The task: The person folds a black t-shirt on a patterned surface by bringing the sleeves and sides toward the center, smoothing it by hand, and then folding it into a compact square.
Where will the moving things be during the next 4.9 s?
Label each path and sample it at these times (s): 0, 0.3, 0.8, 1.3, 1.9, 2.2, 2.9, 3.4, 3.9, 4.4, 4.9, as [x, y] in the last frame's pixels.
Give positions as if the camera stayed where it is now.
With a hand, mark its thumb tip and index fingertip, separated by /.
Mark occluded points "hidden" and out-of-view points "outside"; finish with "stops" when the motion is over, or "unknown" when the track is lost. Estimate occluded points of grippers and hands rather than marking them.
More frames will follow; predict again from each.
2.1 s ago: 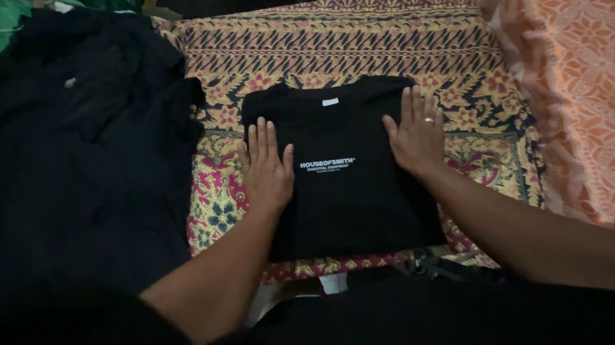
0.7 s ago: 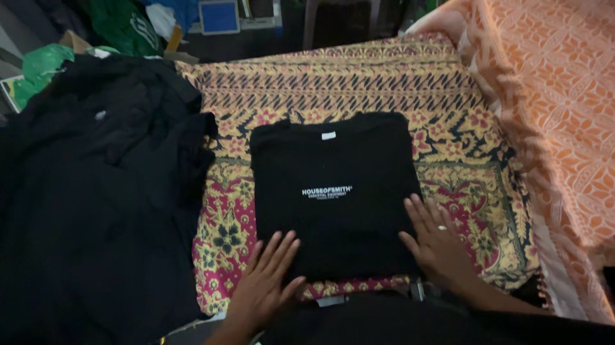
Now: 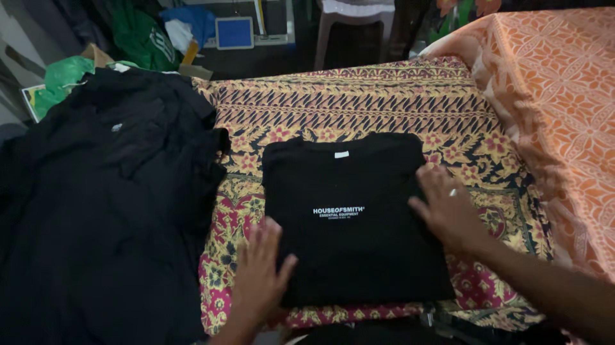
black t-shirt with white HOUSEOFSMITH logo: [350, 220] [355, 219] [355, 219] [367, 131] [353, 203] [351, 200] [350, 203] [354, 200] [353, 200] [352, 205] [353, 205]
left hand: [296, 257]/[279, 223] [283, 181]/[258, 166] [275, 165]/[268, 163] [252, 158]/[264, 123] [287, 252]/[267, 250] [281, 251]/[264, 243] [264, 253]/[259, 249] [273, 259]/[268, 255] [271, 254]/[267, 254] [272, 242]/[265, 242] [276, 198]/[271, 201]
right hand: [413, 213]/[406, 182] [411, 160]/[433, 139] [422, 149]/[426, 140] [479, 157]/[472, 130] [439, 238]/[446, 237] [439, 242]/[445, 236] [440, 233]/[438, 232] [444, 242]/[443, 247] [453, 239]/[450, 242] [440, 211]/[442, 208] [432, 195]/[431, 197]

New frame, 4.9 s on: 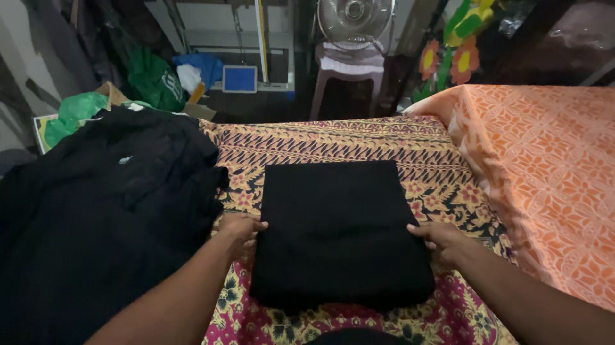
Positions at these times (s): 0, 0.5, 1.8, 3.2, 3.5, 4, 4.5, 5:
black t-shirt with white HOUSEOFSMITH logo: [338, 232] [338, 226] [337, 227] [337, 227] [337, 227] [333, 228] [344, 216] [348, 255]
left hand: [268, 222]/[263, 224] [271, 197]/[267, 194] [309, 245]/[299, 218] [284, 304]/[279, 262] [272, 296]/[283, 267] [275, 288]/[281, 267] [274, 253]/[274, 221] [272, 167]/[260, 155]
right hand: [408, 226]/[408, 229] [402, 196]/[405, 202] [353, 242]/[354, 210] [378, 307]/[376, 265] [403, 308]/[381, 264] [403, 282]/[392, 259] [433, 251]/[429, 230] [433, 159]/[436, 155]

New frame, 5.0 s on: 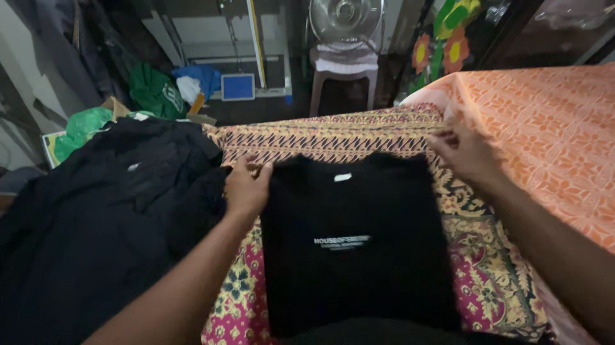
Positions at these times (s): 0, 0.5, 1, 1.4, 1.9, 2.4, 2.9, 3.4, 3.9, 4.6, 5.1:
left hand: [272, 166]/[259, 156] [317, 253]/[305, 225] [304, 211]/[292, 185] [327, 222]/[319, 196] [344, 280]/[330, 243] [313, 283]/[298, 253] [306, 280]/[289, 251] [287, 221]/[274, 199] [318, 193]/[307, 171] [289, 272]/[265, 246] [296, 310]/[288, 271]
right hand: [426, 143]/[429, 140] [361, 244]/[361, 212] [358, 208]/[361, 180] [341, 223]/[345, 193] [348, 272]/[346, 236] [366, 268]/[367, 234] [373, 267]/[380, 234] [372, 200]/[384, 177] [364, 180]/[373, 157] [394, 240]/[405, 217] [406, 285]/[404, 249]

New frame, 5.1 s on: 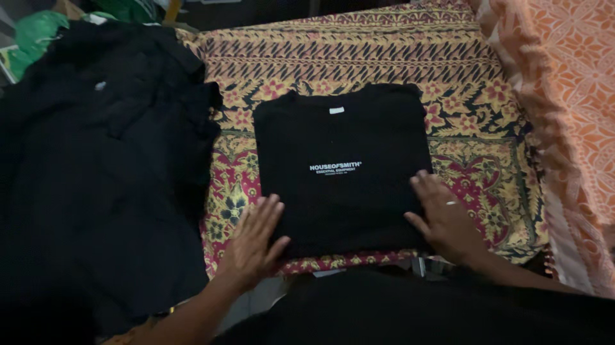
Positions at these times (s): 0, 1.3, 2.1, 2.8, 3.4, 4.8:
black t-shirt with white HOUSEOFSMITH logo: [344, 172] [341, 184] [369, 188] [516, 279] outside outside
left hand: [290, 240]/[281, 202] [281, 194]/[263, 186] [291, 172]/[296, 167] [436, 187]/[440, 193] outside outside
right hand: [406, 217]/[409, 180] [403, 168]/[410, 139] [443, 189]/[455, 161] outside outside outside

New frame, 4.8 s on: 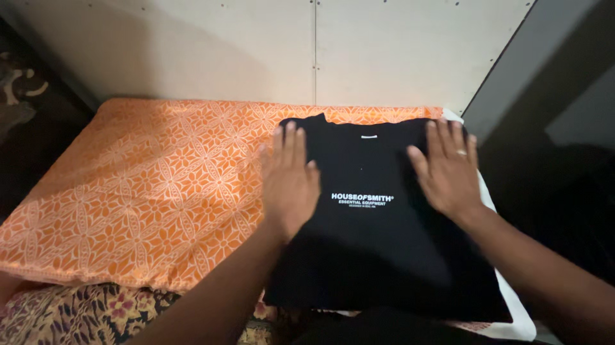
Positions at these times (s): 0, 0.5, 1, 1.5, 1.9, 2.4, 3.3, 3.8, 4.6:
left hand: [318, 163]/[303, 130] [286, 140]/[264, 132] [264, 258]/[258, 266] [275, 275]/[272, 273] [278, 279]/[266, 288] [333, 219]/[310, 191] [352, 188]/[340, 152] [315, 230]/[299, 196] [270, 195]/[296, 195]
right hand: [403, 157]/[419, 125] [458, 139]/[472, 132] [486, 266]/[498, 280] [487, 277]/[493, 280] [480, 287]/[483, 285] [423, 239]/[433, 204] [422, 164]/[440, 134] [449, 231]/[457, 192] [497, 205]/[479, 217]

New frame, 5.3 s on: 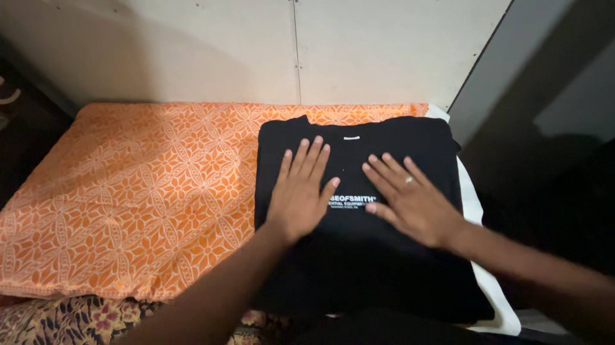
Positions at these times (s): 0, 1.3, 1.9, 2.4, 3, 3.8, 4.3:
black t-shirt with white HOUSEOFSMITH logo: [360, 215] [360, 215] [360, 215] [352, 209] [355, 214] [383, 211] [383, 211]
left hand: [335, 176]/[321, 142] [310, 234]/[292, 198] [320, 243]/[301, 205] [266, 164]/[281, 174] [288, 164]/[298, 177] [330, 156]/[301, 135] [309, 158]/[286, 130]
right hand: [372, 206]/[369, 163] [406, 241]/[411, 196] [407, 249]/[410, 206] [437, 174]/[438, 192] [420, 174]/[411, 191] [440, 176]/[477, 152] [429, 152]/[447, 125]

